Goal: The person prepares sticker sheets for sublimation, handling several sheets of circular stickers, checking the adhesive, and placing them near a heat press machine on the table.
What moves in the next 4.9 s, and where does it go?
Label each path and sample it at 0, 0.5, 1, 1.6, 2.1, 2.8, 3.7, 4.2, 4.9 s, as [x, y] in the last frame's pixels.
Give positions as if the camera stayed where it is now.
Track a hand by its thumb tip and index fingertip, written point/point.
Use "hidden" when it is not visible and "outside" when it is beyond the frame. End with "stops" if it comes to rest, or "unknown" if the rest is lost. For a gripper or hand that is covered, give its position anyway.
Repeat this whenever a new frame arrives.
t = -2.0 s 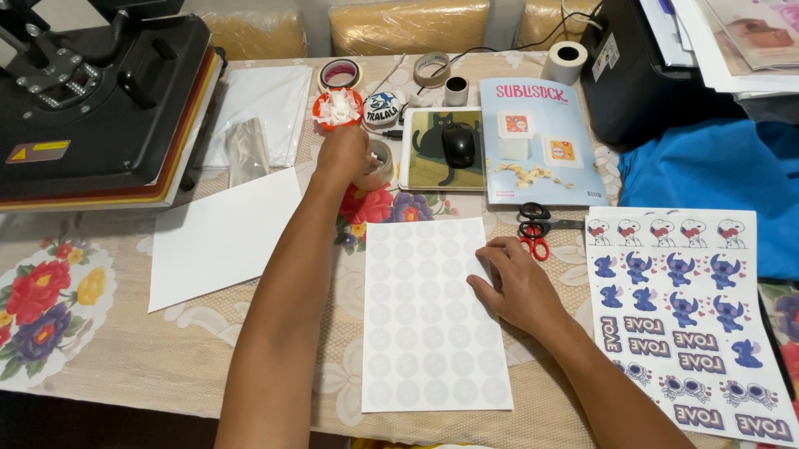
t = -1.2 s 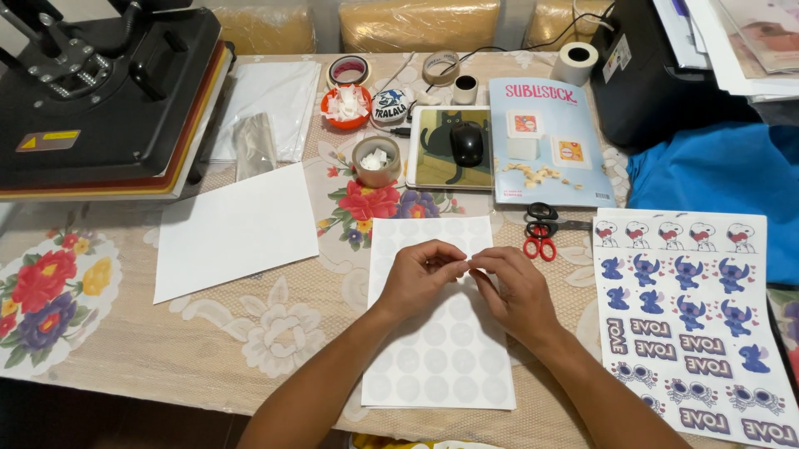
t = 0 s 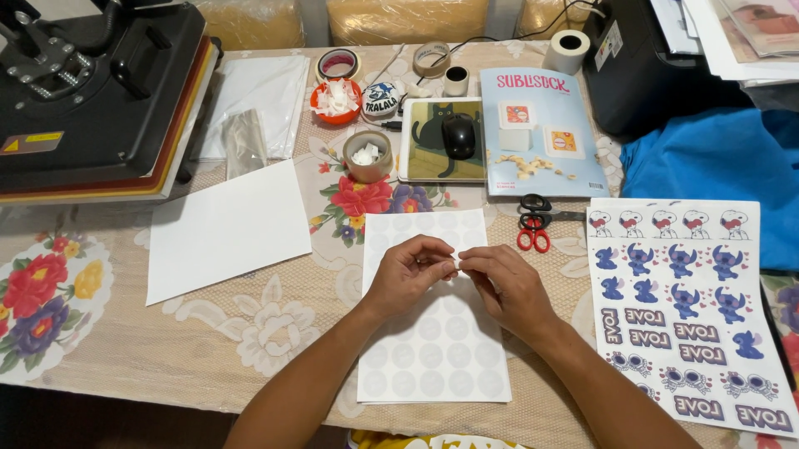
white sheet of circular stickers: [431, 307] [431, 307] [431, 307] [431, 307] [431, 307] [431, 307] [442, 299] [445, 291] [439, 295]
small white tape strip: [456, 259] [459, 266] [495, 250] [487, 250] [479, 256] [478, 254] hidden hidden [505, 216]
white tape backing paper: hidden hidden [457, 260] [335, 117] hidden hidden hidden hidden hidden
left hand: [452, 267]/[453, 250] [454, 270]/[443, 256] [447, 263]/[439, 249] [332, 125]/[331, 117] [316, 114]/[316, 89] [432, 269]/[419, 221] [424, 223]/[416, 182] [408, 218]/[407, 213] [392, 204]/[405, 216]
right hand: [467, 269]/[458, 265] [460, 277]/[459, 269] [510, 243]/[503, 244] [501, 243]/[489, 250] [491, 246]/[480, 261] [494, 241]/[478, 254] [538, 231]/[487, 230] [539, 229]/[497, 221] [519, 201]/[527, 186]

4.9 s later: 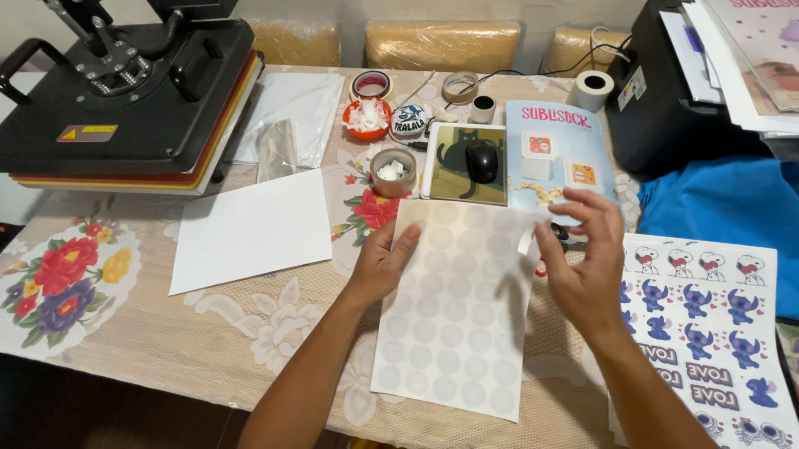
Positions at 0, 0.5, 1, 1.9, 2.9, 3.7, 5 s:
small white tape strip: [526, 239] [454, 195] [436, 195] [436, 201] [430, 212] hidden hidden
left hand: [418, 219]/[429, 231] [414, 222]/[425, 233] [411, 220]/[421, 233] [412, 219]/[420, 237] [409, 227]/[420, 219] [411, 229]/[422, 220] [399, 230]/[410, 233]
right hand: [541, 227]/[549, 213] [470, 184]/[458, 180] [457, 189]/[441, 177] [448, 204]/[437, 194] [436, 222]/[430, 205] [435, 220]/[422, 180] [435, 219]/[428, 201]

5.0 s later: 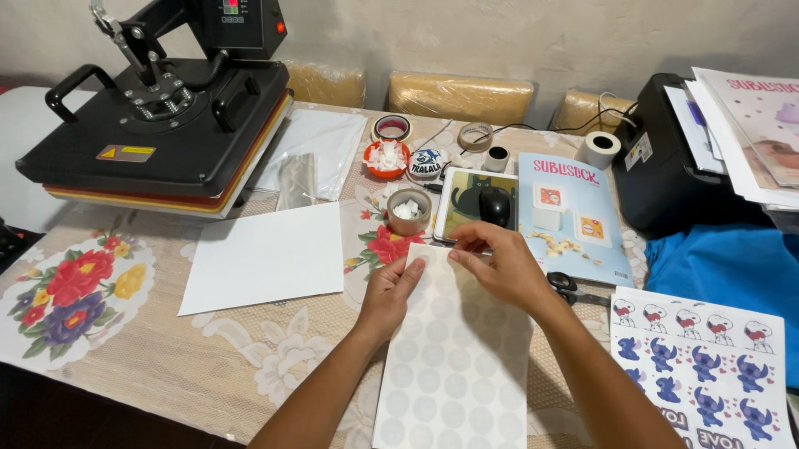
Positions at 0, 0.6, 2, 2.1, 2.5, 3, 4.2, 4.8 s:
white sheet of circular stickers: [459, 353] [459, 354] [461, 352] [460, 350] [465, 331] [462, 328] [469, 355] [456, 349]
left hand: [414, 265]/[425, 269] [414, 266]/[426, 269] [405, 263]/[416, 260] [408, 261]/[418, 257] [426, 270]/[431, 253] [423, 279]/[423, 263] [406, 295]/[406, 282] [394, 277]/[391, 261]
right hand: [454, 258]/[449, 240] [458, 256]/[450, 235] [515, 284]/[555, 254] [507, 312]/[530, 285] [513, 314]/[517, 304] [512, 331]/[527, 290] [527, 321]/[501, 298] [513, 300]/[486, 281]

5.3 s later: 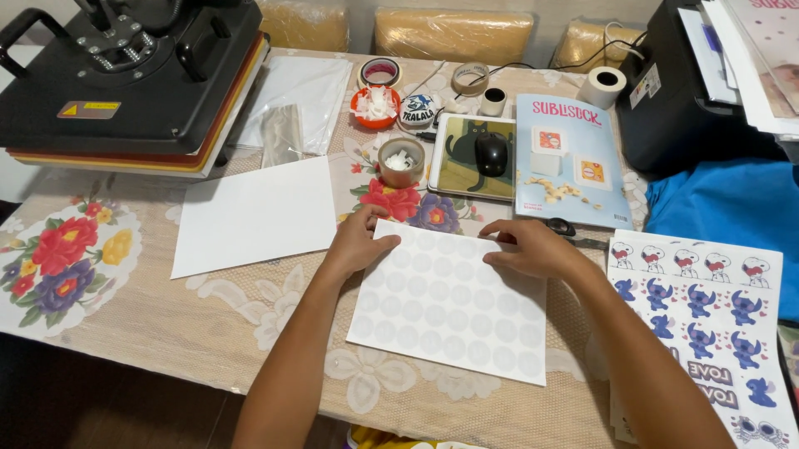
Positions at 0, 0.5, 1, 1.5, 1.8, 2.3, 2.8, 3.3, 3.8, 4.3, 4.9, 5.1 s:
left hand: [393, 242]/[381, 215] [399, 212]/[393, 193] [411, 165]/[415, 162] [406, 174]/[402, 160] [407, 183]/[409, 159] [404, 171]/[408, 166] [408, 177]/[409, 170] [404, 181]/[409, 173] [407, 180]/[413, 168] [402, 174]/[408, 169] [396, 153]/[400, 144] [397, 155]/[403, 148]
right hand: [488, 260]/[481, 236] [473, 257]/[477, 236] [474, 259]/[477, 241] [530, 254]/[522, 244] [561, 258]/[555, 250] [565, 283]/[561, 263] [555, 275]/[558, 255] [555, 268]/[551, 252] [546, 259]/[547, 250] [544, 255]/[545, 245] [538, 243]/[541, 234] [534, 245]/[537, 236]

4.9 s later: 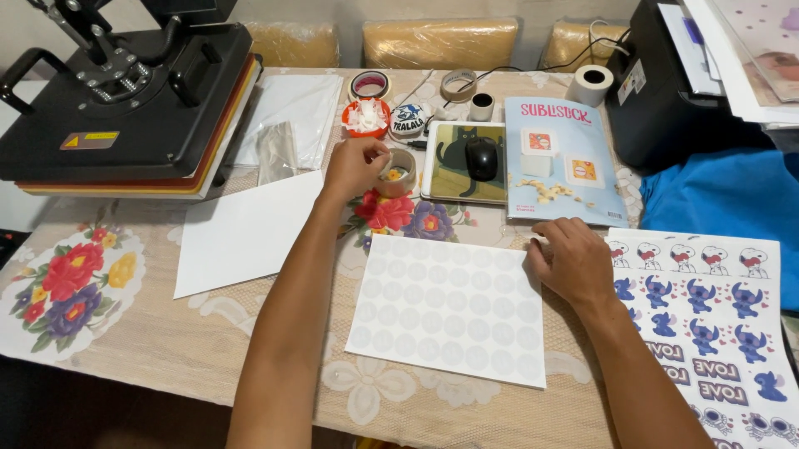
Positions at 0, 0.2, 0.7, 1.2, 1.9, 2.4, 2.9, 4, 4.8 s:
small white tape strip: hidden hidden [478, 251] [473, 257] [470, 256] [473, 254] [530, 231] [489, 353] [490, 350]
left hand: [387, 161]/[390, 153] [388, 163]/[393, 157] [476, 248]/[477, 243] [468, 258]/[476, 256] [467, 255]/[474, 254] [468, 253]/[475, 252] [436, 230]/[437, 232] [407, 279]/[392, 240] [407, 271]/[392, 237]
right hand: [532, 242]/[535, 233] [527, 245]/[531, 236] [485, 260]/[485, 246] [480, 260]/[470, 256] [476, 257]/[469, 257] [472, 261]/[468, 254] [539, 228]/[535, 226] [496, 352]/[493, 344] [498, 350]/[494, 344]

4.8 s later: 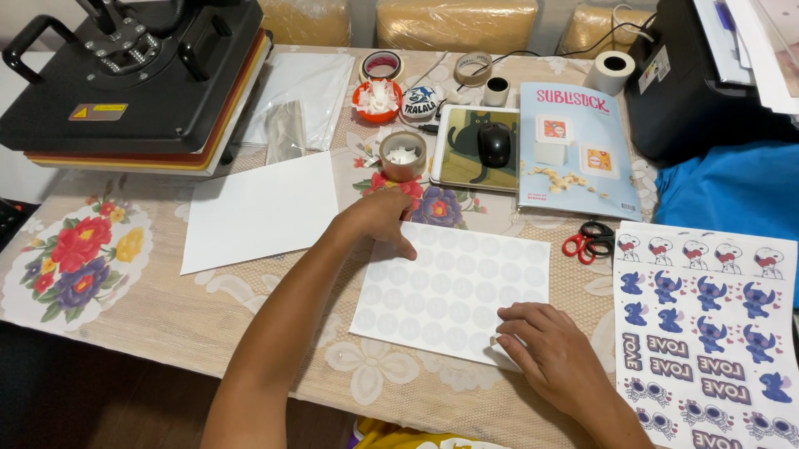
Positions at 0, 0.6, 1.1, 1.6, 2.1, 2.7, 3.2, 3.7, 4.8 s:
white sheet of circular stickers: [454, 296] [454, 296] [454, 296] [456, 294] [454, 294] [474, 277] stops
small white tape strip: [494, 340] [555, 280] [516, 243] hidden hidden [453, 221] [444, 194] [436, 192] [435, 195]
left hand: [413, 258]/[399, 224] [414, 268]/[406, 224] [413, 270]/[408, 225] [414, 271]/[412, 224] [416, 253]/[414, 219] [430, 215]/[424, 206] [429, 215]/[425, 208] stops
right hand: [502, 341]/[498, 335] [576, 273]/[556, 268] [520, 238]/[545, 230] [458, 260]/[471, 241] [436, 258]/[449, 241] [456, 219]/[461, 207] [447, 181]/[447, 176] [443, 190]/[435, 184] [440, 193]/[432, 190]

